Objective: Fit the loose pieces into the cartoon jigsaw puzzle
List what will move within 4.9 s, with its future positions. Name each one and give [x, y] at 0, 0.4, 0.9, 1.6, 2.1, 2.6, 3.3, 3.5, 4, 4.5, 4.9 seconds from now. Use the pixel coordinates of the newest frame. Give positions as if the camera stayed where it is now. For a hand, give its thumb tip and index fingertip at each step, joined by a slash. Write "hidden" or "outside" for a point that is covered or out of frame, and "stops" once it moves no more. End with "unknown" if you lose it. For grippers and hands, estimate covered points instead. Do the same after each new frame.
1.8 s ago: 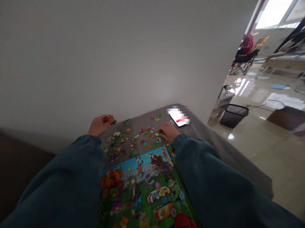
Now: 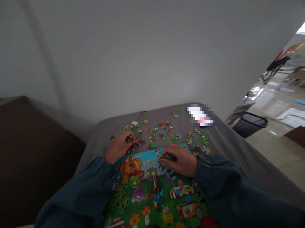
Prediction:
green puzzle piece: [162, 159] [160, 166] [159, 168] [159, 162] [132, 137] [157, 167] [158, 160] [157, 159] [157, 157] [159, 154] hidden
left hand: [138, 139]/[134, 139] [157, 165]/[155, 169] [157, 164]/[155, 173] [159, 165]/[155, 170] [132, 138]/[131, 144] [157, 169]/[153, 171] [158, 163]/[156, 159] [156, 162]/[156, 157] [156, 160]/[154, 150] [160, 164]/[155, 169] [160, 163]/[157, 171]
right hand: [161, 160]/[161, 160] [159, 169]/[156, 162] [159, 170]/[156, 169] [157, 166]/[160, 166] [167, 147]/[165, 144] [158, 166]/[159, 165] [158, 161]/[159, 161] [157, 164]/[159, 164] [158, 164]/[162, 163] [159, 157]/[161, 161] [165, 160]/[159, 157]

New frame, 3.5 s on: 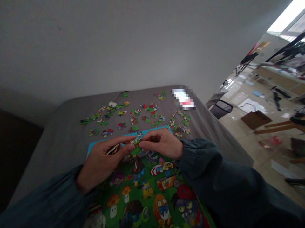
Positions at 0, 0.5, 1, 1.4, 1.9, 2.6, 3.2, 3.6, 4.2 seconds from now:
puzzle piece with small orange mushroom: hidden hidden hidden hidden hidden [118, 151] [128, 138] [136, 138] [140, 134]
green puzzle piece: [136, 142] [137, 140] [139, 137] hidden hidden [141, 135] [140, 140] [136, 146] [137, 143]
left hand: [135, 145]/[135, 141] [135, 143]/[134, 133] [140, 147]/[135, 152] [139, 146]/[137, 154] [139, 146]/[143, 148] [118, 140]/[131, 130] [133, 139]/[136, 132] [134, 139]/[141, 135] [125, 132]/[132, 129]
right hand: [136, 147]/[139, 147] [137, 147]/[142, 146] [138, 140]/[141, 143] [146, 143]/[139, 140] [147, 144]/[140, 138] [141, 136]/[143, 150] [138, 146]/[141, 140] [135, 147]/[135, 146] [136, 144]/[140, 143]

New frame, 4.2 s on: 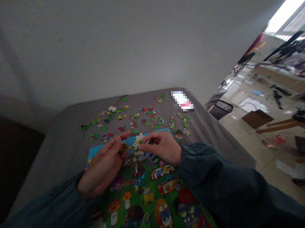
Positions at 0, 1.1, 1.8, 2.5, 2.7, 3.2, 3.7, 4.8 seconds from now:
puzzle piece with large orange mushroom: [126, 148] [132, 142] [131, 145] [129, 145] [128, 143] [130, 143] [130, 142] [118, 136]
puzzle piece with small orange mushroom: [139, 138] hidden hidden hidden hidden [138, 151] stops
green puzzle piece: [137, 146] [138, 149] [140, 146] [141, 144] [139, 143] [146, 135] [139, 143] hidden
left hand: [124, 136]/[131, 133] [136, 146]/[132, 139] [141, 149]/[134, 153] [134, 146]/[131, 153] [133, 146]/[129, 152] [136, 145]/[131, 153] [135, 146]/[129, 154] [125, 138]/[119, 141]
right hand: [135, 148]/[140, 146] [134, 151]/[141, 149] [136, 151]/[140, 151] [146, 142]/[143, 148] [146, 142]/[139, 143] [141, 138]/[142, 134] [138, 146]/[141, 143] [138, 161]/[136, 156]

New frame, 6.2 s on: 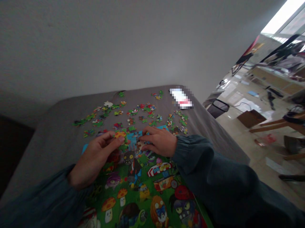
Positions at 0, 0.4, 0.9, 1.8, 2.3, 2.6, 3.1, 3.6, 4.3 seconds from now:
puzzle piece with large orange mushroom: [121, 136] [123, 138] [125, 142] [130, 145] [132, 145] [133, 146] [133, 147] [128, 146] [136, 161]
puzzle piece with small orange mushroom: [141, 144] [142, 137] [139, 136] [139, 142] [140, 144] [140, 146] [140, 145] [138, 140] [154, 126]
left hand: [127, 138]/[121, 142] [130, 141]/[126, 147] [132, 144]/[129, 150] [138, 150]/[131, 156] [137, 147]/[131, 158] [137, 149]/[133, 159] [138, 149]/[132, 160] [135, 148]/[125, 159] [142, 161]/[138, 170]
right hand: [141, 148]/[139, 141] [143, 143]/[142, 147] [143, 142]/[140, 145] [138, 148]/[136, 143] [138, 150]/[139, 148] [139, 153]/[139, 150] [139, 150]/[140, 150] [139, 143]/[140, 143] [150, 124]/[154, 127]

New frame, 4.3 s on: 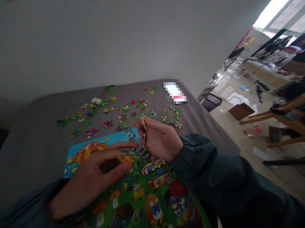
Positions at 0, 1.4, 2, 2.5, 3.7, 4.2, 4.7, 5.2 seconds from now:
puzzle piece with large orange mushroom: [127, 161] [116, 147] [118, 147] [118, 146] [111, 140] [111, 141] [112, 141] [115, 143]
puzzle piece with small orange mushroom: [144, 124] [132, 136] [131, 138] [130, 138] [124, 133] [124, 134] [125, 135] [128, 138]
green puzzle piece: hidden hidden hidden hidden [133, 152] [133, 151] [137, 134] [137, 137]
left hand: [133, 161]/[130, 171] [123, 148]/[118, 161] [126, 149]/[120, 161] [126, 152]/[116, 163] [115, 142]/[104, 156] unknown
right hand: [142, 121]/[145, 125] [134, 135]/[141, 144] [132, 137]/[138, 146] [133, 137]/[139, 145] [138, 161]/[134, 155] [135, 158]/[137, 149] [137, 137]/[134, 129] [137, 139]/[133, 131]

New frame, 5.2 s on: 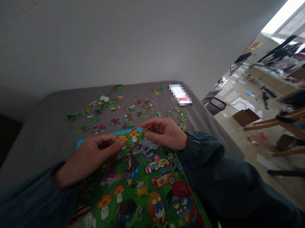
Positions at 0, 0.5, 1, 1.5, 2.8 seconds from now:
puzzle piece with large orange mushroom: [122, 139] [118, 134] [118, 132] [118, 132] [116, 128]
puzzle piece with small orange mushroom: [134, 136] [129, 127] [129, 126] [130, 127] [128, 122]
left hand: [127, 142]/[116, 156] [125, 138]/[118, 150] [124, 137]/[120, 145] [126, 139]/[122, 148] [122, 138]/[119, 138]
right hand: [143, 137]/[140, 129] [146, 141]/[138, 127] [141, 143]/[137, 124] [141, 144]/[137, 123] outside

